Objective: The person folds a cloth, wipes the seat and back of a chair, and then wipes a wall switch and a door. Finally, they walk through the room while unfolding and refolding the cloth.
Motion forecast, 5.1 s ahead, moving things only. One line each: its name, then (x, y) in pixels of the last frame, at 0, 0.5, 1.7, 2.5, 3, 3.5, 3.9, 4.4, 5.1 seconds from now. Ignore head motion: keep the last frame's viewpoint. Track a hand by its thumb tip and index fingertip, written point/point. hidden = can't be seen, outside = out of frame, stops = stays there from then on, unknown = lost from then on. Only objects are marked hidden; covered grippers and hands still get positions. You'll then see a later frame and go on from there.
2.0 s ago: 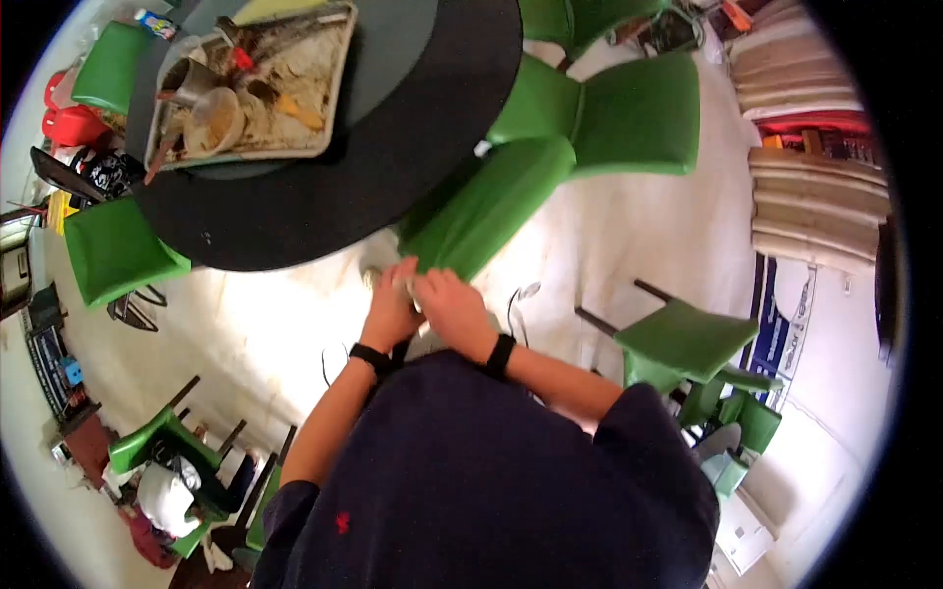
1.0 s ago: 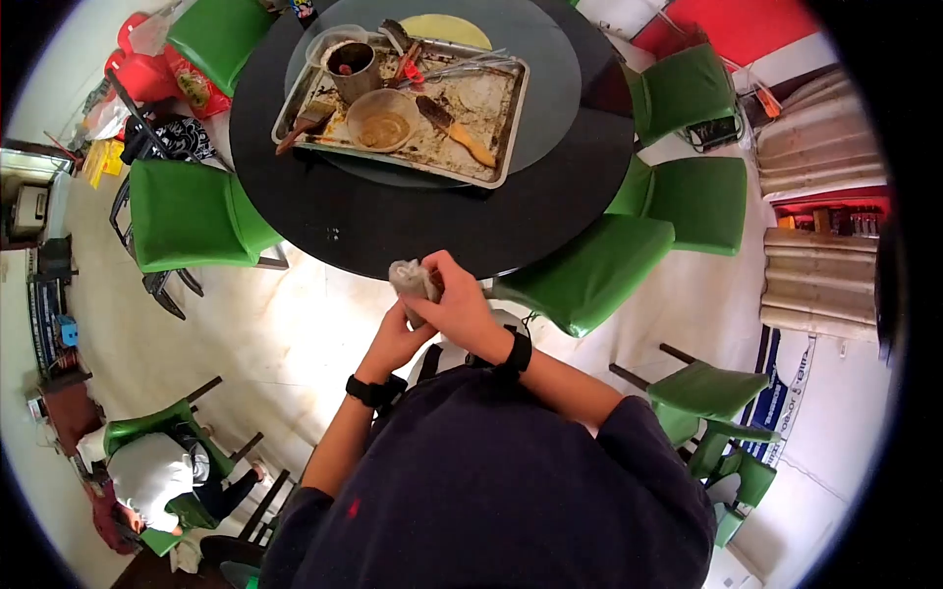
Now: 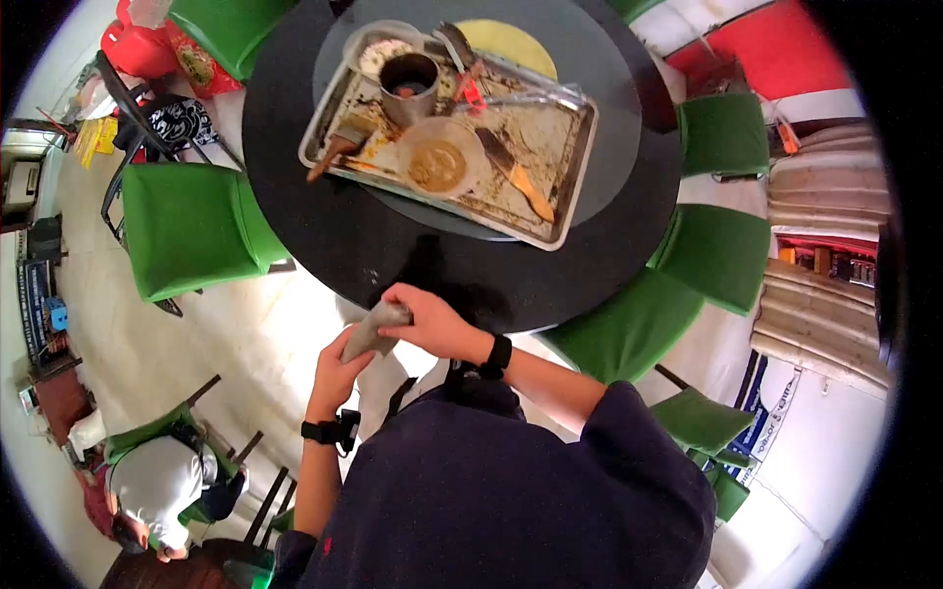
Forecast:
grey cloth: (374, 330) (182, 418) (68, 368) (40, 345) (22, 313) (13, 296) (11, 246) (4, 232) hidden
left hand: (371, 355)/(368, 331) (194, 425)/(186, 405) (74, 372)/(71, 367) (43, 350)/(42, 345) (25, 317)/(26, 314) (13, 299)/(14, 294) (11, 251)/(13, 247) (5, 234)/(7, 232) unknown
right hand: (382, 333)/(384, 304) (185, 424)/(167, 412) (61, 367)/(62, 357) (36, 342)/(37, 335) (18, 311)/(19, 306) (11, 294)/(12, 289) (10, 245)/(11, 241) (2, 229)/(1, 231) unknown

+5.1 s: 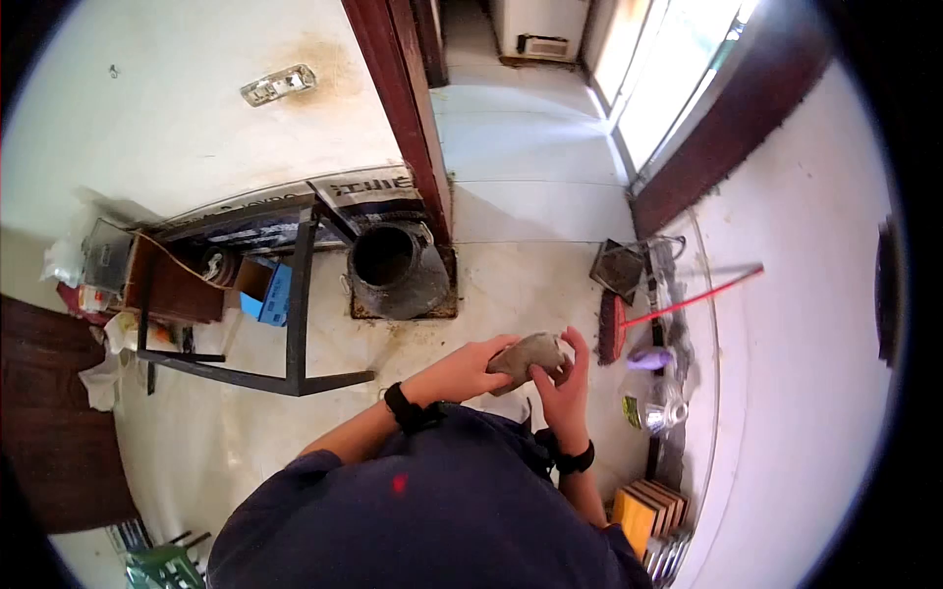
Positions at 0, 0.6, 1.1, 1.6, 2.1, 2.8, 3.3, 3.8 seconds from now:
grey cloth: (525, 359) (379, 157) (305, 71) (305, 75) (300, 67) (396, 49) (450, 22) outside
left hand: (514, 382)/(526, 351) (376, 147)/(370, 144) (309, 66)/(302, 72) (306, 69)/(298, 73) (306, 67)/(299, 72) (361, 47)/(385, 42) (452, 23)/(439, 24) outside
right hand: (534, 368)/(560, 332) (452, 146)/(438, 105) (489, 98)/(477, 89) (483, 84)/(470, 80) (491, 112)/(476, 108) (472, 102)/(454, 94) (476, 31)/(454, 14) outside

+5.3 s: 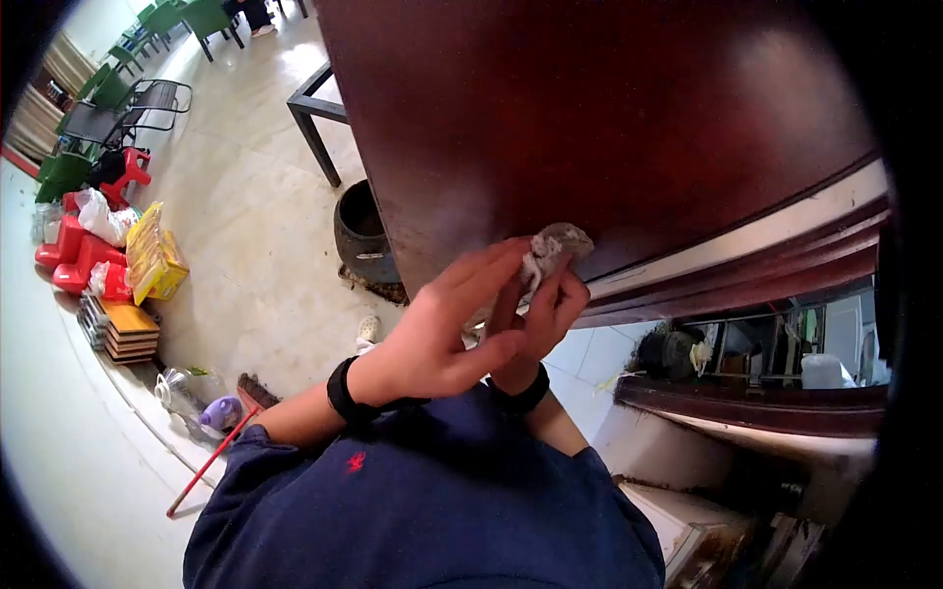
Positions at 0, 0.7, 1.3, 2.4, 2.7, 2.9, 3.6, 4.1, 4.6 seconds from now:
grey cloth: (554, 253) (409, 186) (594, 244) (642, 247) (583, 154) (369, 57) (704, 201) (661, 133) (336, 15)
left hand: (512, 346)/(524, 255) (344, 304)/(381, 204) (503, 374)/(541, 239) (574, 431)/(638, 259) (482, 363)/(516, 152) (295, 254)/(298, 107) (556, 411)/(671, 253) (522, 332)/(573, 137) (256, 256)/(249, 125)
right hand: (507, 278)/(564, 250) (381, 228)/(424, 182) (580, 274)/(599, 251) (641, 262)/(622, 246) (555, 175)/(526, 180) (301, 117)/(334, 57) (621, 198)/(700, 160) (599, 173)/(612, 172) (253, 6)/outside

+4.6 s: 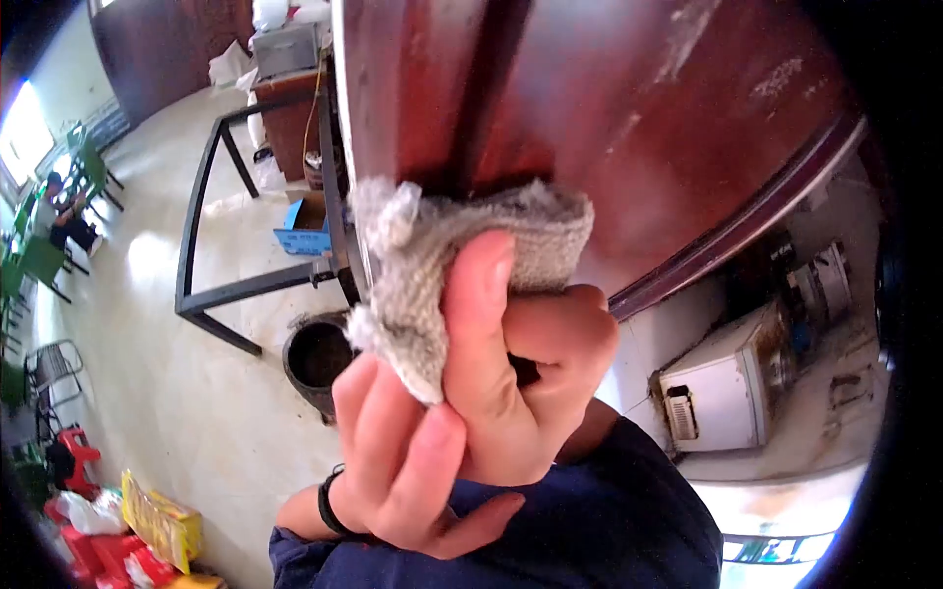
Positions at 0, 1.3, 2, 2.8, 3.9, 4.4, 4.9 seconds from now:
grey cloth: (457, 258) (776, 164) (740, 119) hidden (769, 162) (807, 76) hidden
left hand: (473, 491)/(383, 417) (716, 410)/(779, 282) (690, 403)/(722, 284) (666, 295)/(679, 201) (674, 329)/(698, 216) (698, 320)/(739, 179) (746, 362)/(840, 176)
right hand: (425, 315)/(455, 228) (716, 198)/(799, 135) (674, 204)/(778, 108) unknown

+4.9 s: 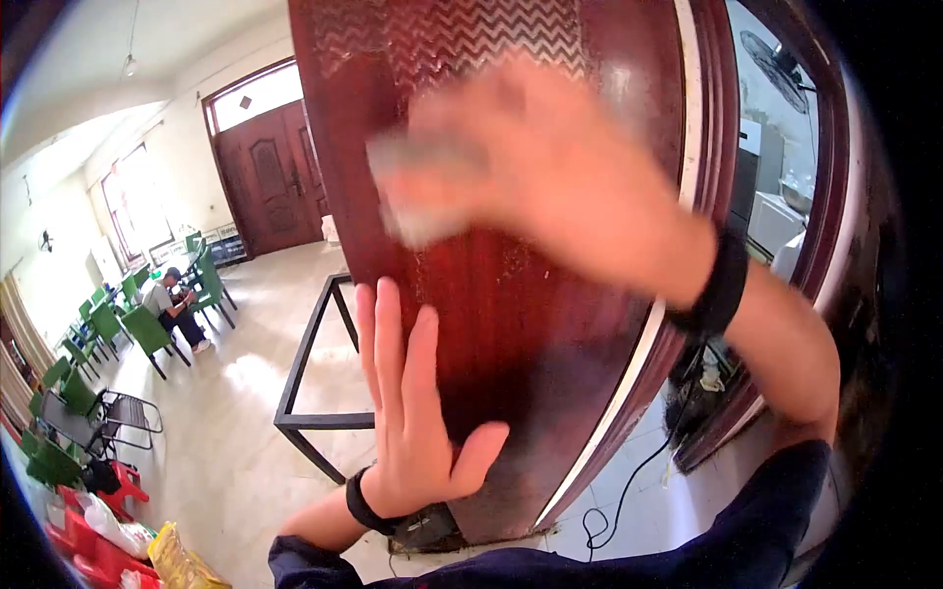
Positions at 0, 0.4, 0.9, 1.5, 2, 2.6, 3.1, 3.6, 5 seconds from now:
grey cloth: (424, 184) (372, 57) (503, 358) (497, 433) (548, 436) (520, 423) (554, 423) (562, 402) (552, 433)
left hand: (510, 413)/(423, 307) (440, 358)/(379, 253) (479, 399)/(471, 338) (492, 476)/(490, 435) (540, 441)/(522, 390) (519, 467)/(522, 435) (543, 471)/(556, 436) (544, 467)/(560, 433) (560, 480)/(560, 445)
right hand: (477, 196)/(414, 169) (409, 78)/(375, 63) (515, 382)/(497, 358) (507, 473)/(500, 435) (545, 416)/(540, 380) (539, 451)/(535, 432) (568, 437)/(564, 431) (562, 416)/(580, 403) (575, 448)/(565, 439)

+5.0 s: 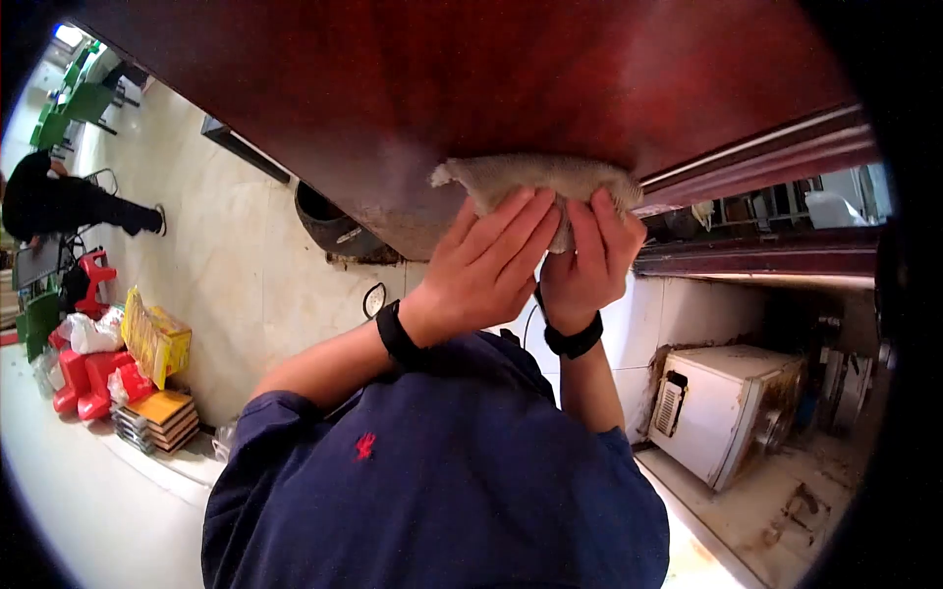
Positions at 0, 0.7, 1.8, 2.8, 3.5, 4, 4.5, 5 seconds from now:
grey cloth: (538, 183) (396, 194) (486, 218) (417, 217) (401, 212) (399, 223) (432, 212) (410, 234)
left hand: (525, 262)/(545, 211) (401, 265)/(408, 215) (476, 268)/(501, 223) (423, 265)/(426, 223) (393, 259)/(394, 213) (404, 264)/(407, 236) (456, 267)/(458, 229) (435, 276)/(434, 245)
right hand: (563, 221)/(555, 202) (422, 242)/(420, 217) (507, 253)/(513, 219) (437, 258)/(435, 223) (411, 243)/(402, 200) (417, 257)/(411, 233) (472, 252)/(461, 220) (446, 262)/(438, 245)

